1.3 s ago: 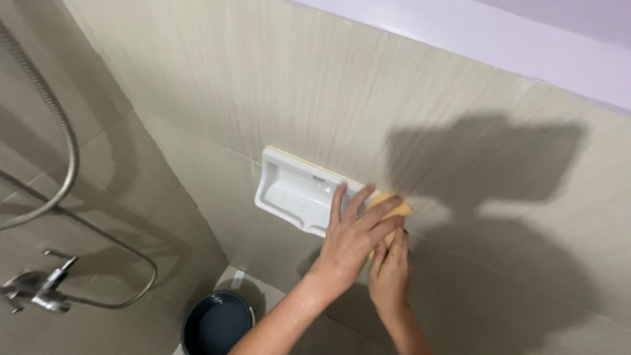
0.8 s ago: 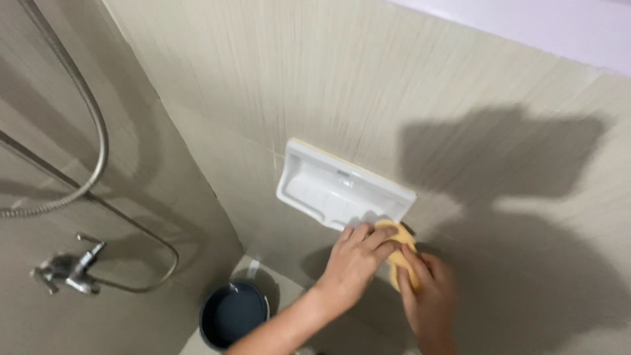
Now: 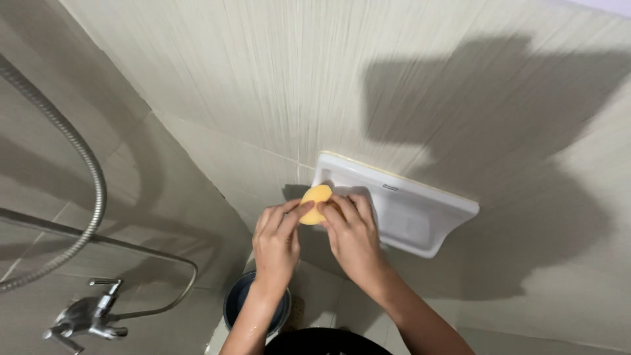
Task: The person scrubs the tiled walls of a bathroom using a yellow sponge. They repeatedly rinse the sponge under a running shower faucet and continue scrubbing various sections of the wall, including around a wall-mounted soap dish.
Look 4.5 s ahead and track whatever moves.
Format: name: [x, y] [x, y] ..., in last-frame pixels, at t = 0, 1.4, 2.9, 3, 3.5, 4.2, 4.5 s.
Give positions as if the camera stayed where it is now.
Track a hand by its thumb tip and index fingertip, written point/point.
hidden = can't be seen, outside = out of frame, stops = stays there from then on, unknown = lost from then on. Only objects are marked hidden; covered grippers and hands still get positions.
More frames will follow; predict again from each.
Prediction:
yellow sponge: [315, 205] [347, 225] [350, 232] [344, 228] [389, 229] [378, 225] [389, 251]
left hand: [295, 219]/[314, 204] [319, 207]/[320, 206] [341, 241]/[338, 228] [336, 232]/[333, 218] [390, 244]/[386, 226] [368, 216]/[371, 211] [368, 225]/[379, 217]
right hand: [322, 219]/[319, 207] [366, 241]/[371, 184] [366, 247]/[359, 226] [353, 234]/[355, 216] [398, 250]/[401, 225] [384, 231]/[392, 222] [411, 223]/[397, 233]

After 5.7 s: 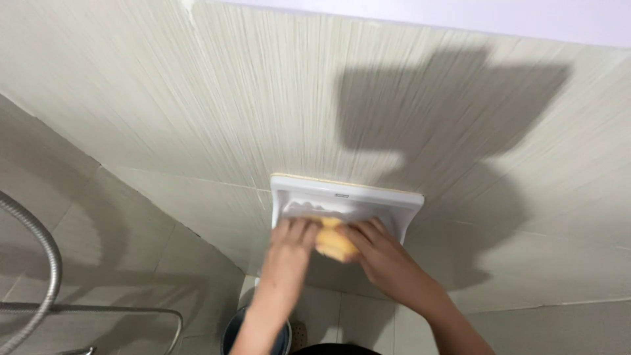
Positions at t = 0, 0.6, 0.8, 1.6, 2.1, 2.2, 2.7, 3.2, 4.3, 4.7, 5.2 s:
yellow sponge: [333, 238] [377, 195] [311, 189] [343, 220] [338, 238] [359, 251] [395, 236] [397, 248] [226, 150] [225, 183] [189, 190]
left hand: [313, 254]/[321, 229] [363, 213]/[365, 199] [298, 205]/[299, 195] [334, 233]/[345, 216] [321, 255]/[330, 231] [340, 272]/[353, 248] [377, 256]/[392, 234] [372, 268]/[392, 248] [204, 176]/[206, 154] [217, 199]/[220, 190] [182, 195]/[183, 182]
right hand: [345, 257]/[337, 231] [386, 222]/[377, 209] [308, 209]/[311, 200] [359, 230]/[349, 217] [346, 242]/[340, 236] [373, 261]/[362, 254] [404, 254]/[401, 235] [401, 268]/[402, 252] [255, 164]/[241, 156] [229, 194]/[220, 191] [207, 185]/[203, 187]

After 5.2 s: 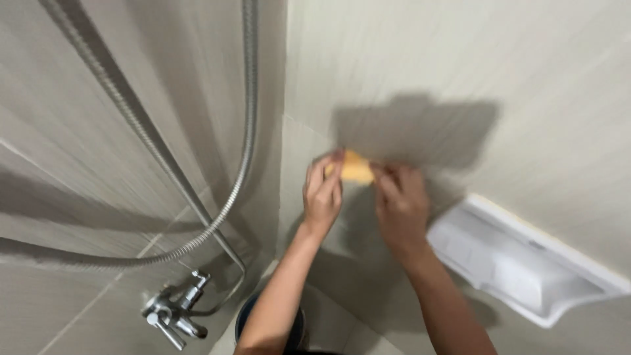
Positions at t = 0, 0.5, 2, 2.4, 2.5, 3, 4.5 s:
yellow sponge: [353, 169] [313, 140] [379, 176] [357, 203] [361, 224] [379, 215] [602, 306]
left hand: [336, 170]/[345, 159] [302, 156]/[307, 142] [358, 183]/[363, 172] [342, 210]/[343, 206] [343, 226]/[341, 225] [361, 217]/[369, 210] [552, 306]/[563, 295]
right hand: [380, 172]/[376, 172] [325, 148]/[311, 136] [389, 188]/[381, 181] [361, 212]/[354, 207] [368, 237]/[363, 231] [390, 229]/[382, 220] outside/[616, 321]

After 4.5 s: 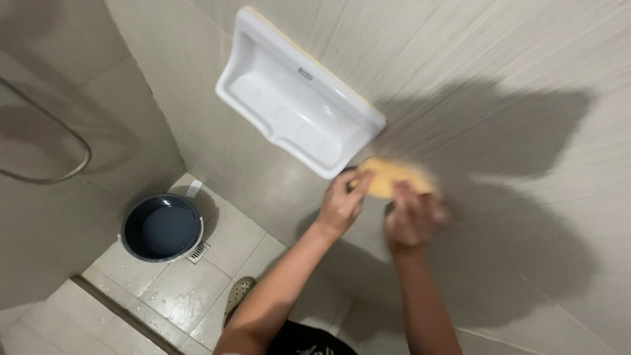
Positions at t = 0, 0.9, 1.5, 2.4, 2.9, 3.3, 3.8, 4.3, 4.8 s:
yellow sponge: [393, 179] [405, 207] [558, 277] outside [476, 305] [373, 298] [260, 314] [112, 276] [16, 227]
left hand: [363, 186]/[373, 175] [387, 213]/[392, 201] [522, 276]/[540, 267] [590, 320]/[630, 329] [453, 298]/[473, 300] [366, 303]/[357, 287] [246, 316]/[234, 305] [72, 299]/[51, 281] outside
right hand: [403, 202]/[393, 188] [415, 235]/[406, 226] [571, 293]/[564, 287] outside [491, 319]/[485, 312] [380, 294]/[374, 280] [274, 314]/[256, 273] [125, 270]/[114, 241] outside

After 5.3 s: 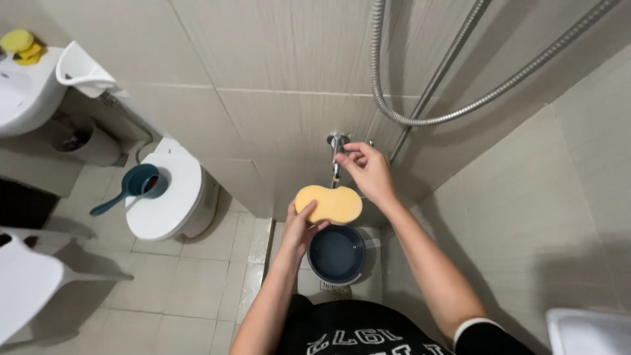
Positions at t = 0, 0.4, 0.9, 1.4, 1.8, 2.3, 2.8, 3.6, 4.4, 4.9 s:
yellow sponge: [328, 204] [336, 195] [327, 193] [336, 200] [347, 208] [343, 207] [315, 200] [289, 212] [203, 268] [92, 331]
chrome faucet lever handle: [339, 148] [343, 149] [352, 155] [349, 150] [344, 148] [342, 149] [342, 149] [342, 149] [342, 149] hidden
left hand: [314, 200]/[303, 196] [323, 184]/[313, 177] [315, 181]/[307, 176] [330, 186]/[321, 181] [357, 200]/[351, 186] [344, 189]/[335, 188] [317, 163]/[324, 184] [259, 184]/[270, 196] [175, 274]/[182, 275] outside/[72, 344]
right hand: [336, 157]/[344, 149] [346, 155]/[339, 136] [342, 190]/[353, 181] [362, 169]/[359, 142] [351, 165]/[351, 151] [367, 190]/[336, 196] [305, 223]/[307, 210] [285, 228]/[286, 202] [215, 244]/[218, 244] [95, 304]/[102, 304]

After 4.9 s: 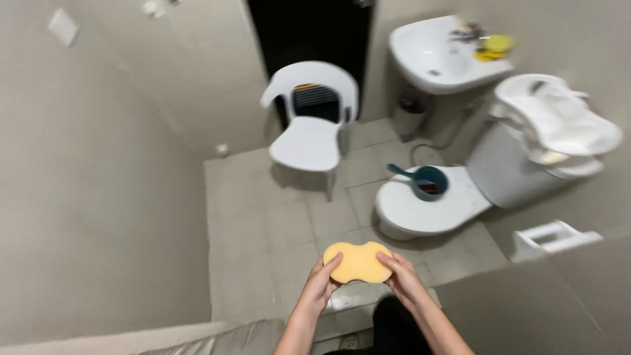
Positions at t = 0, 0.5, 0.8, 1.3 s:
yellow sponge: [358, 262] [277, 201] [242, 142] [180, 127]
left hand: [341, 254]/[342, 252] [259, 202]/[260, 201] [226, 145]/[228, 150] [183, 132]/[154, 136]
right hand: [379, 254]/[371, 251] [290, 186]/[286, 192] [251, 132]/[249, 119] [205, 128]/[180, 117]

